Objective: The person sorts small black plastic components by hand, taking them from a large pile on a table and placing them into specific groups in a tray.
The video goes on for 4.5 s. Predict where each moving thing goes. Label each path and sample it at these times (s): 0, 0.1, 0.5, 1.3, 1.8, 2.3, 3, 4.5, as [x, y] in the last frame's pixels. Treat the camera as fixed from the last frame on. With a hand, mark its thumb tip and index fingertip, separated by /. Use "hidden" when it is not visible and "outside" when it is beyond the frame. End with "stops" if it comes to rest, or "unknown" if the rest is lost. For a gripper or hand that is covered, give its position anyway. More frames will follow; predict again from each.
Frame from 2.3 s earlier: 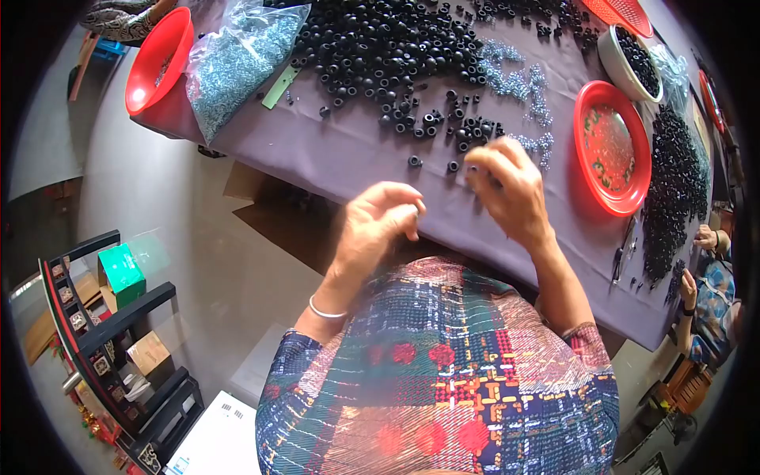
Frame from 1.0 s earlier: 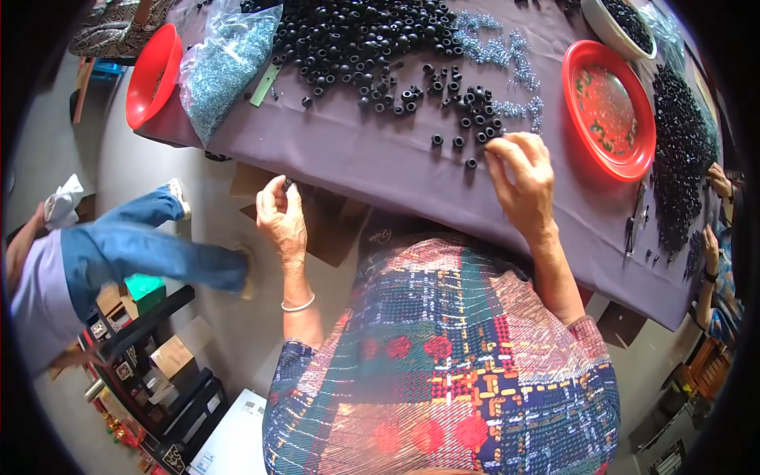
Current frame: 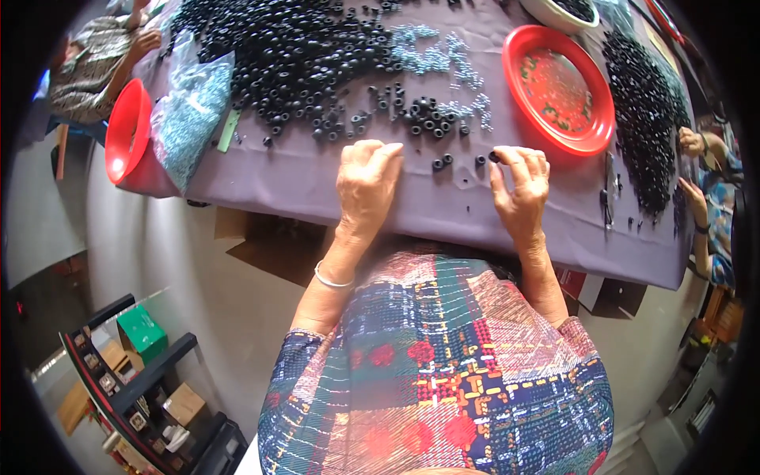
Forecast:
round black plastic shell: hidden hidden hidden [410, 185] [421, 177] [434, 167] [454, 200] [412, 193]
tiny metal spring: hidden hidden hidden hidden [461, 140] [440, 165] [455, 196] [413, 193]
left hand: [397, 162]/[396, 143] [395, 162]/[396, 146] [390, 179]/[389, 165] [409, 194]/[406, 176] [414, 163]/[417, 151] [419, 167]/[427, 160] [442, 203]/[446, 194] [400, 195]/[407, 185]
right hand: [494, 166]/[496, 150] [508, 169]/[513, 153] [494, 163]/[498, 148] [459, 146]/[467, 129] [462, 146]/[465, 132] [439, 173]/[442, 162] [463, 198]/[464, 193] [416, 152]/[406, 134]

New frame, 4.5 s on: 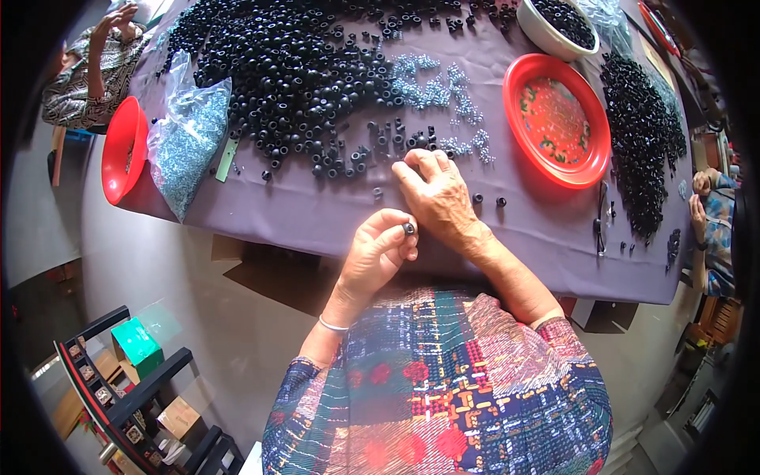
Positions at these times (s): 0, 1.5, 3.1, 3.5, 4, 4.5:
round black plastic shell: [408, 228] [437, 225] [436, 243] [433, 242] [433, 259] [439, 293]
small black plastic plunger: hidden [458, 214] [444, 244] [442, 243] hidden hidden
tiny metal spring: [410, 228] [439, 225] hidden hidden hidden hidden
left hand: [398, 230]/[404, 220] [423, 225]/[432, 214] [424, 244]/[434, 230] [421, 240]/[431, 227] [427, 258]/[431, 223] [434, 291]/[440, 265]
right hand: [412, 184]/[402, 166] [463, 218]/[465, 204] [450, 247]/[451, 241] [448, 246]/[450, 239] [443, 271]/[430, 241] [436, 307]/[437, 290]

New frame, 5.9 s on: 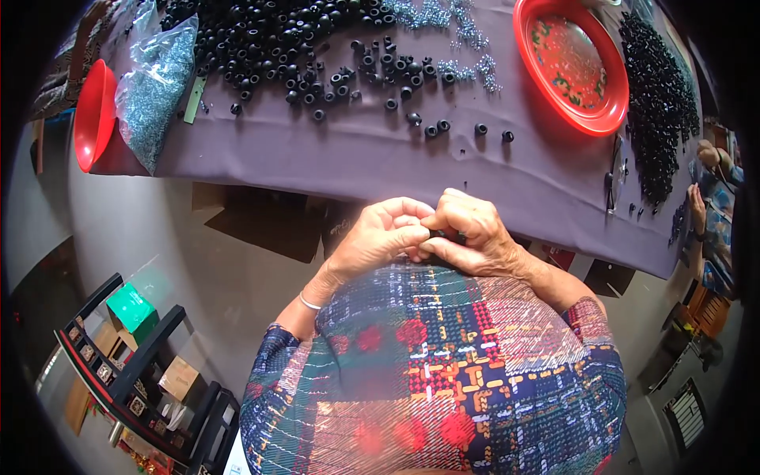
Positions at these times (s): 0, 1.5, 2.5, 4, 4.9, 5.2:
round black plastic shell: [433, 234] [439, 197] [436, 186] [435, 196] [441, 181] [436, 177]
left hand: [423, 233]/[430, 219] [425, 192]/[432, 186] [420, 187]/[427, 180] [419, 193]/[428, 193] [424, 180]/[434, 179] [418, 176]/[429, 175]
right hand: [425, 257]/[431, 235] [448, 205]/[451, 190] [441, 203]/[446, 180] [436, 202]/[436, 184] [439, 188]/[444, 167] [437, 185]/[444, 158]

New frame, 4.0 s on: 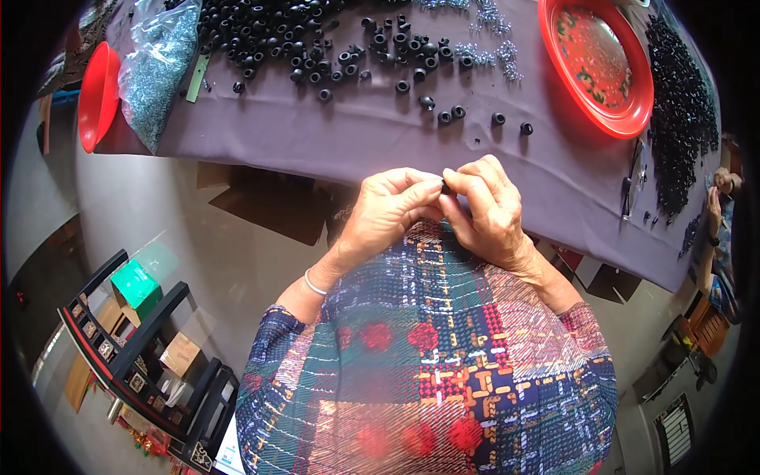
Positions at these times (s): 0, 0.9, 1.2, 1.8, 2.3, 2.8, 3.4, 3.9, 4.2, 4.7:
round black plastic shell: [445, 186] [454, 172] [449, 168] [443, 179] [448, 193] [440, 192] hidden hidden hidden [366, 105]
round black plastic shell: [403, 87] [403, 87] [403, 87] [403, 87] [403, 87] [403, 87] [403, 87] [396, 96] [365, 100] [417, 139]
left hand: [428, 183]/[439, 183] [435, 169]/[446, 168] [428, 164]/[441, 164] [435, 187]/[436, 173] [439, 197]/[443, 189] [426, 186]/[434, 184] [394, 108]/[387, 85] [396, 112]/[392, 92] [376, 119]/[362, 95] [410, 154]/[411, 125]
right hand: [447, 193]/[448, 174] [451, 179]/[457, 157] [449, 176]/[458, 147] [449, 194]/[448, 167] [453, 195]/[454, 191] [438, 197]/[439, 174] [450, 84]/[447, 71] [442, 96]/[439, 85] [462, 89]/[460, 78] [480, 85]/[476, 74]

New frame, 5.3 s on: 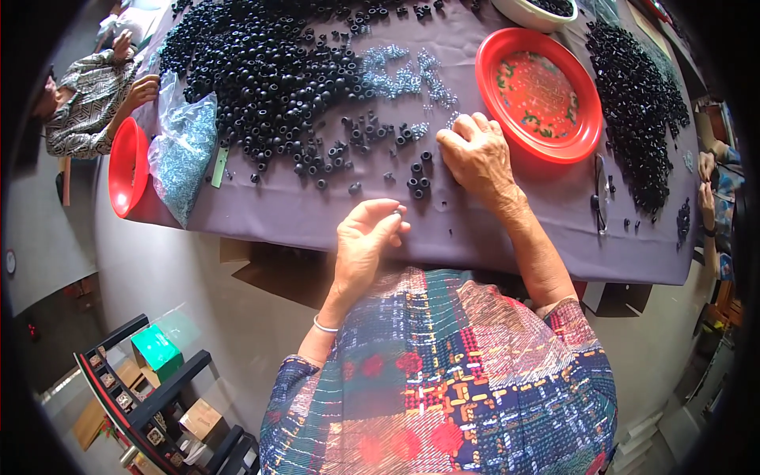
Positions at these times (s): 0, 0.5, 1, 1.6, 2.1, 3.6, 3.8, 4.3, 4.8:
round black plastic shell: [397, 211] [394, 213] [392, 213] hidden hidden hidden hidden [412, 205] [419, 224]
tiny metal spring: hidden [446, 142] [440, 140] [435, 152] [440, 141] [450, 143] [446, 157] [434, 200] [423, 219]
left hand: [394, 218]/[395, 205] [393, 218]/[394, 204] [391, 218]/[391, 207] [431, 158]/[434, 156] [420, 141]/[424, 165] [408, 165]/[417, 155] [400, 175]/[408, 156] [396, 197]/[407, 177] [407, 217]/[413, 202]
right hand: [448, 146]/[445, 139] [456, 152]/[453, 139] [445, 144]/[447, 131] [442, 160]/[440, 150] [448, 141]/[443, 139] [452, 151]/[455, 142] [461, 143]/[460, 138] [441, 201]/[439, 192] [430, 228]/[428, 223]

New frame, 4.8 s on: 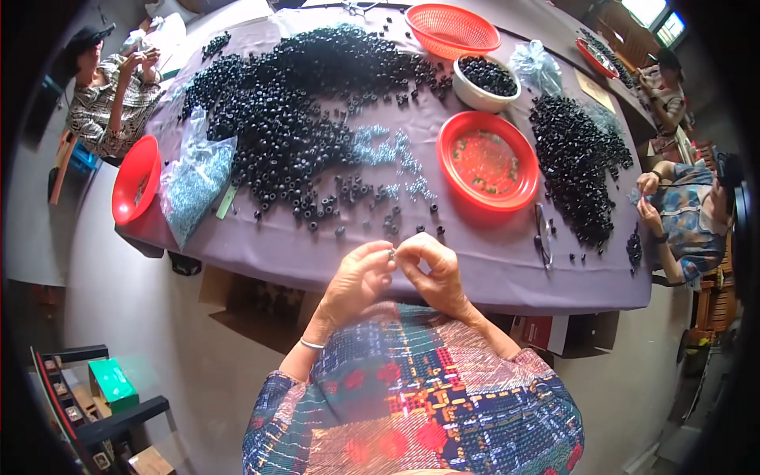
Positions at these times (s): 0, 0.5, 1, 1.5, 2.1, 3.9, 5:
round black plastic shell: [392, 253] [393, 253] [394, 257] [398, 267] [382, 274] [404, 259] [399, 295]
tiny metal spring: [394, 253] hidden hidden hidden [384, 273] hidden hidden
left hand: [381, 255]/[386, 245] [381, 252]/[389, 244] [387, 256]/[394, 251] [389, 267]/[396, 262] [377, 273]/[382, 268] [392, 255]/[401, 249] [393, 295]/[397, 281]
right hand: [400, 261]/[398, 255] [398, 254]/[397, 249] [397, 259]/[399, 253] [396, 274]/[405, 266] [376, 227]/[372, 221] [412, 261]/[412, 251] [399, 306]/[395, 292]

